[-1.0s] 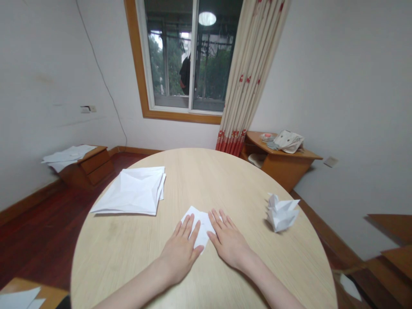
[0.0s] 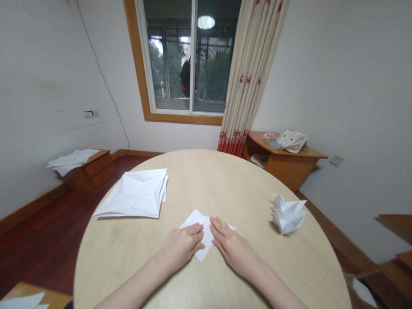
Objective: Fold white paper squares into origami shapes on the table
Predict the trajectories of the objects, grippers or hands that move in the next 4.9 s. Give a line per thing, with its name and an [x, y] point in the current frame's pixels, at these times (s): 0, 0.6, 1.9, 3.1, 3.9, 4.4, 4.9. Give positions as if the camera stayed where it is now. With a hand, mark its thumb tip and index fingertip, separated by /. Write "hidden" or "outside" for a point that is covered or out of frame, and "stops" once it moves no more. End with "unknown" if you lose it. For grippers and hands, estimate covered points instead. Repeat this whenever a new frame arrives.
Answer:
left hand: [201, 244]/[206, 237] [203, 240]/[205, 245] [204, 234]/[201, 237] [195, 238]/[202, 235] [202, 242]/[210, 236] [203, 239]/[206, 236] [207, 244]/[203, 231]
right hand: [213, 239]/[206, 225] [215, 247]/[205, 242] [212, 233]/[215, 236] [226, 235]/[218, 233] [222, 237]/[203, 222] [220, 235]/[206, 231] [226, 239]/[213, 238]

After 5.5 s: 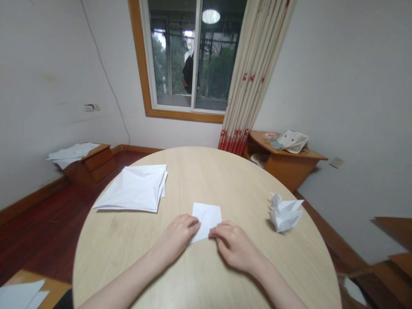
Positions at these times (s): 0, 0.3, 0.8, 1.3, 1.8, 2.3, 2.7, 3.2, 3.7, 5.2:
left hand: [196, 230]/[204, 228] [195, 231]/[208, 231] [196, 232]/[204, 232] [203, 234]/[202, 236] [202, 231]/[203, 230] [201, 230]/[202, 227] [201, 232]/[203, 227] [200, 235]/[202, 227] [195, 237]/[201, 228] [191, 239]/[198, 226]
right hand: [220, 239]/[207, 239] [216, 238]/[206, 237] [213, 237]/[208, 241] [210, 231]/[211, 236] [210, 228]/[211, 231] [210, 228]/[211, 230] [211, 228]/[214, 229] [213, 228]/[215, 228] [219, 228]/[216, 227] [207, 240]/[198, 232]

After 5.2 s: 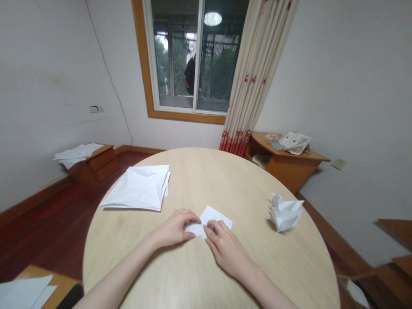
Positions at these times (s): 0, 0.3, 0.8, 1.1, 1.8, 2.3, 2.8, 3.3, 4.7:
white folded origami paper: [207, 224] [207, 224] [207, 223] [207, 223] [206, 224] [207, 221] [206, 219] [206, 220] [205, 238]
left hand: [194, 237]/[201, 225] [190, 238]/[202, 225] [188, 240]/[201, 234] [187, 240]/[201, 237] [196, 221]/[198, 225] [191, 229]/[199, 210] [199, 223]/[202, 217] [201, 222]/[203, 220] [196, 228]/[198, 225]
right hand: [209, 238]/[200, 231] [209, 238]/[201, 229] [209, 239]/[204, 229] [209, 239]/[204, 229] [207, 237]/[205, 227] [215, 227]/[209, 223] [216, 225]/[210, 221] [219, 225]/[213, 221] [214, 226]/[214, 231]

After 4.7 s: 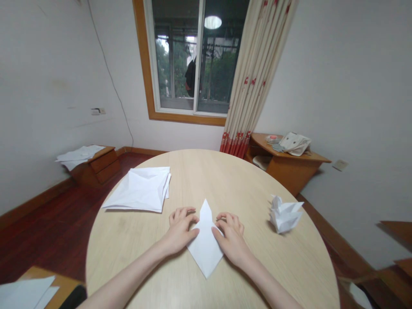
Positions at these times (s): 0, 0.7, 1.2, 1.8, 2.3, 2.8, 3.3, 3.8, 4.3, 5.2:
left hand: [196, 229]/[199, 226] [198, 233]/[206, 230] [199, 246]/[209, 234] [205, 265]/[208, 234] [204, 264]/[208, 234] [205, 267]/[208, 232] [209, 266]/[210, 222] [211, 262]/[207, 212] [212, 264]/[209, 218] [212, 262]/[209, 222]
right hand: [215, 227]/[214, 232] [217, 234]/[208, 231] [218, 240]/[205, 235] [213, 249]/[205, 231] [213, 274]/[206, 230] [212, 268]/[206, 230] [212, 252]/[207, 230] [212, 242]/[208, 223] [218, 223]/[218, 212] [223, 223]/[213, 217]

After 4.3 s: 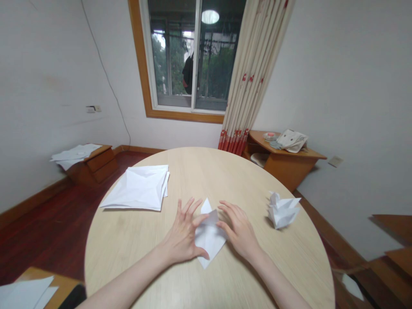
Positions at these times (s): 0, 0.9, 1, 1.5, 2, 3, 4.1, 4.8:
white folded origami paper: [208, 233] [209, 233] [209, 233] [207, 231] [206, 231] [206, 230] [207, 229] [209, 224]
left hand: [211, 260]/[208, 216] [211, 258]/[208, 220] [211, 259]/[207, 221] [211, 256]/[205, 227] [209, 256]/[208, 227] [211, 255]/[198, 225] [206, 255]/[201, 223] [196, 232]/[198, 231]
right hand: [217, 220]/[217, 209] [222, 220]/[212, 214] [221, 220]/[210, 214] [218, 224]/[208, 221] [219, 230]/[208, 231] [221, 229]/[217, 232] [225, 230]/[214, 229] [222, 230]/[219, 231]

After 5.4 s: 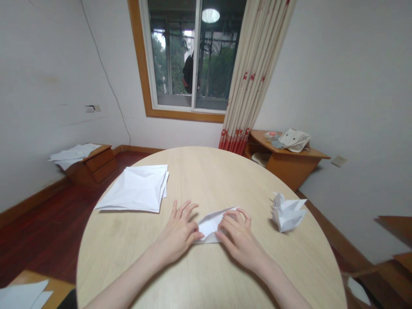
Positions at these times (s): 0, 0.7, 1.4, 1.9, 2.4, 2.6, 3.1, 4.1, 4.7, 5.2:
left hand: [201, 234]/[197, 234] [205, 237]/[197, 230] [196, 231]/[193, 227] [192, 226]/[196, 227] [188, 228]/[204, 218] [192, 231]/[206, 221] [205, 235]/[206, 219] [210, 246]/[197, 218] [201, 231]/[195, 214] [201, 229]/[199, 212]
right hand: [218, 230]/[219, 234] [217, 229]/[215, 227] [216, 226]/[214, 211] [214, 226]/[209, 213] [212, 229]/[206, 217] [212, 229]/[204, 217] [210, 230]/[205, 216] [209, 230]/[219, 211] [215, 227]/[219, 210] [213, 228]/[214, 213]

